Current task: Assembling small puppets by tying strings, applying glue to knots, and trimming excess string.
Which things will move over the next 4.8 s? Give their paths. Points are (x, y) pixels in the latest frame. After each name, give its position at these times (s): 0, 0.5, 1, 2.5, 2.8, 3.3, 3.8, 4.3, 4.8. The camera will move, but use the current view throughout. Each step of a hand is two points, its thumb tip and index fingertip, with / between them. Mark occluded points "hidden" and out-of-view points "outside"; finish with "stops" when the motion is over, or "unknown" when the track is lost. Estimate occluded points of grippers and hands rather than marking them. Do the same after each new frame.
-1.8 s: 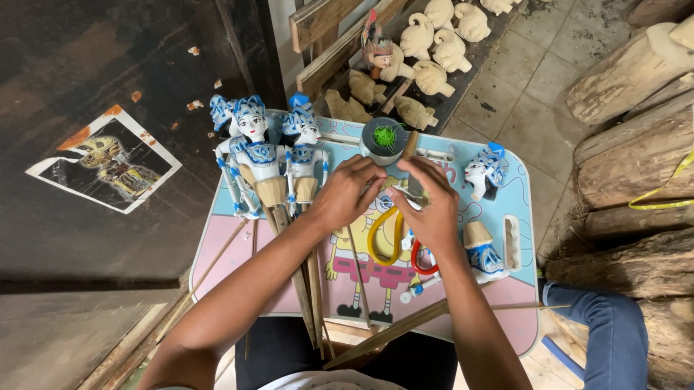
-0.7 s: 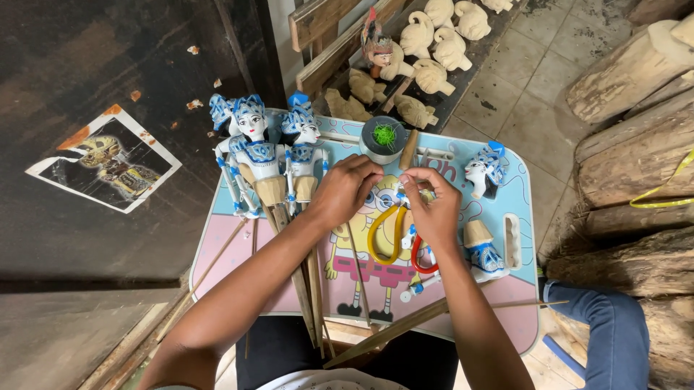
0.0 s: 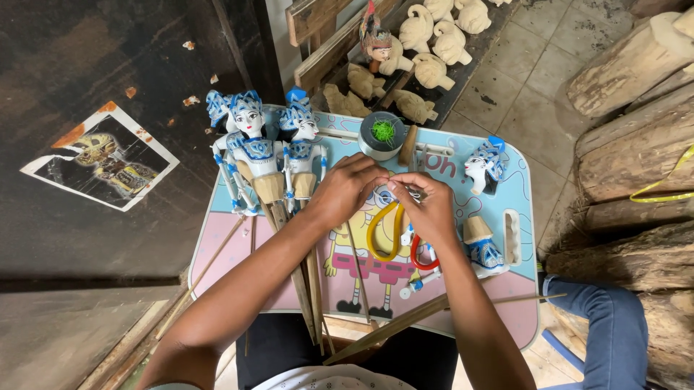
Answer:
thin wooden puppet rod: (358, 268) (358, 268) (358, 268) (353, 251) (353, 251) (350, 240) (348, 225) stops
white and blue puppet arm: (408, 220) (408, 219) (408, 221) (395, 209) (402, 200) (405, 212) (404, 209) (412, 203) (412, 202)
left hand: (386, 178)/(390, 178) (395, 192)/(393, 184) (392, 189)/(395, 186) (364, 185)/(361, 184) (368, 202)/(361, 201) (387, 198)/(386, 191) (378, 178)/(373, 160) (385, 184)/(388, 173) (385, 186)/(387, 175)
right hand: (389, 184)/(387, 181) (395, 180)/(390, 178) (397, 181)/(392, 178) (375, 197)/(374, 194) (387, 187)/(387, 184) (406, 176)/(403, 174) (402, 176)/(399, 175) stops

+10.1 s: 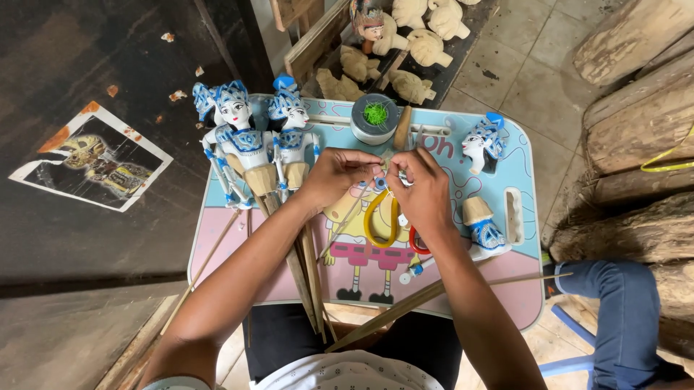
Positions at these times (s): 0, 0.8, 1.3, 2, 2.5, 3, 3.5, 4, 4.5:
white and blue puppet arm: (404, 184) (405, 184) (404, 184) (403, 184) (404, 184) (404, 183) (405, 184) (405, 201) (406, 203)
right hand: (395, 165)/(395, 168) (394, 166)/(395, 168) (393, 165)/(395, 168) (392, 166)/(393, 168) (392, 166)/(392, 167) (393, 166)/(394, 168) (393, 165)/(395, 168) (393, 163)/(389, 159) (390, 163)/(394, 150)

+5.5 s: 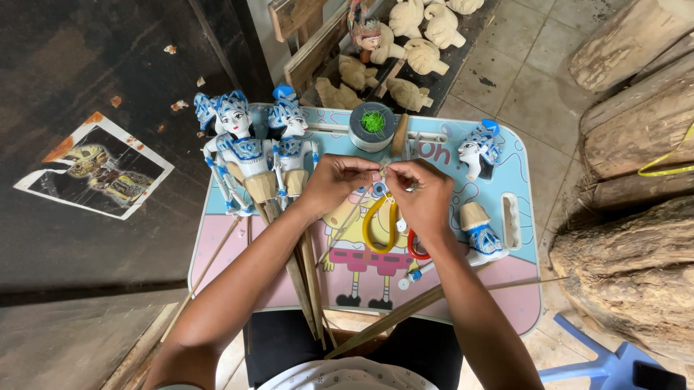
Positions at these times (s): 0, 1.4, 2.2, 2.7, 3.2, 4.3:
thin wooden puppet rod: (343, 226) (342, 227) (343, 227) (341, 230) (345, 234) (354, 257)
white and blue puppet arm: (407, 206) (406, 205) (403, 207) (403, 210) (402, 214) (413, 220)
left hand: (378, 178)/(381, 166) (378, 179)/(381, 167) (379, 181)/(381, 167) (382, 185)/(383, 166) (377, 171)/(381, 173) (314, 124)/(316, 129)
right hand: (389, 172)/(387, 170) (390, 173)/(386, 173) (390, 169)/(384, 166) (384, 173)/(386, 163) (378, 178)/(379, 165) (383, 192)/(382, 186)

